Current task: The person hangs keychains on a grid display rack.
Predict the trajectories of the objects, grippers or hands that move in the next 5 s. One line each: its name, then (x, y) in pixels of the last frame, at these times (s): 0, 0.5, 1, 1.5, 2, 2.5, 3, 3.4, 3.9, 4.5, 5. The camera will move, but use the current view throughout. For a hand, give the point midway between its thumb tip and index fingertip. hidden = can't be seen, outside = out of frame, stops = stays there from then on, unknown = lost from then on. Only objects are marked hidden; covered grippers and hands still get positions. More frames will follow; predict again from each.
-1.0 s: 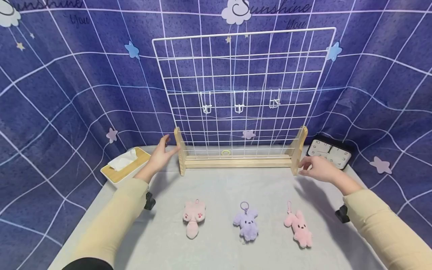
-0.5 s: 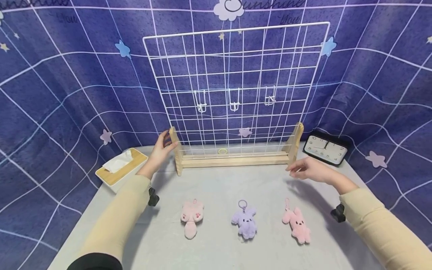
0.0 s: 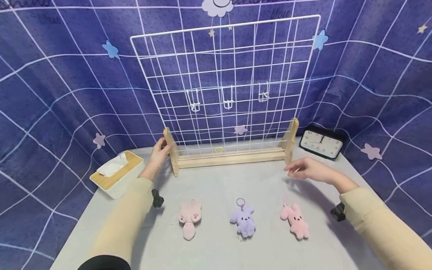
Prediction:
pink bunny plush keychain: (296, 221) (296, 221) (296, 221) (297, 219) (297, 219) (297, 218) (294, 213) (290, 201) (280, 180) (276, 163) (272, 146)
right hand: (283, 174) (282, 186) (281, 192) (281, 192) (281, 189) (277, 187) (277, 183) (277, 173) (276, 161) (273, 142) (270, 122)

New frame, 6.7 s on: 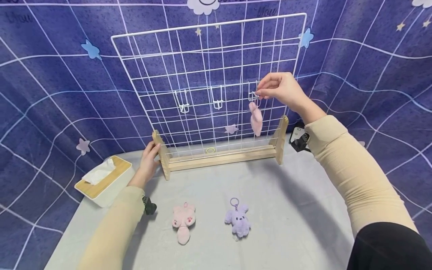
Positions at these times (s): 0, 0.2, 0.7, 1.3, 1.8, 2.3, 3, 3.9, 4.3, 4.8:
right hand: (252, 91) (252, 91) (253, 94) (260, 101) (262, 123) (257, 141) (238, 179) (230, 197) stops

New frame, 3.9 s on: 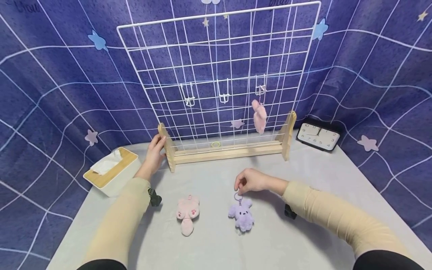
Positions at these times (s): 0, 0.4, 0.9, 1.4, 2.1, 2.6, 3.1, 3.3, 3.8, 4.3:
purple bunny plush keychain: (242, 215) (242, 215) (243, 215) (242, 216) (242, 216) (243, 216) (242, 217) (242, 216) (240, 206) (237, 197)
right hand: (234, 192) (234, 194) (235, 195) (236, 195) (237, 195) (238, 194) (237, 193) (236, 191) (235, 182) (233, 175)

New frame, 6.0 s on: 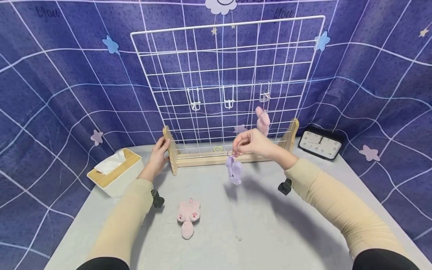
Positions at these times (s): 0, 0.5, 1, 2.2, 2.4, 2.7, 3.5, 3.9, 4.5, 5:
purple bunny plush keychain: (234, 170) (234, 156) (232, 146) (231, 131) (230, 128) (231, 130) (232, 125) stops
right hand: (230, 150) (231, 135) (229, 125) (228, 107) (228, 107) (229, 106) (229, 105) (228, 104) (230, 107) (233, 111)

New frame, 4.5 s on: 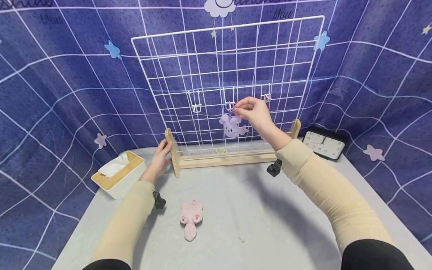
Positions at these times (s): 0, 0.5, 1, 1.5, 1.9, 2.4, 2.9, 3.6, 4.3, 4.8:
right hand: (231, 109) (234, 113) (234, 125) (222, 145) (214, 156) (202, 174) (195, 190) (190, 197) (187, 201) (187, 202)

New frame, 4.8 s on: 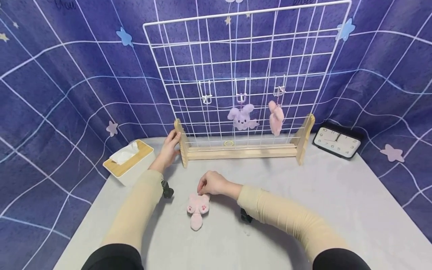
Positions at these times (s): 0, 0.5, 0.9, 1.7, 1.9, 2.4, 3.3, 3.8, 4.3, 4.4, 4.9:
pink plush keychain with tail: (198, 207) (198, 207) (198, 207) (199, 207) (198, 206) (198, 204) (202, 178) (200, 161) (204, 148) (202, 147) (203, 134)
right hand: (195, 194) (196, 194) (198, 194) (196, 190) (195, 188) (194, 183) (196, 165) (195, 148) (197, 130) (198, 128) (199, 115)

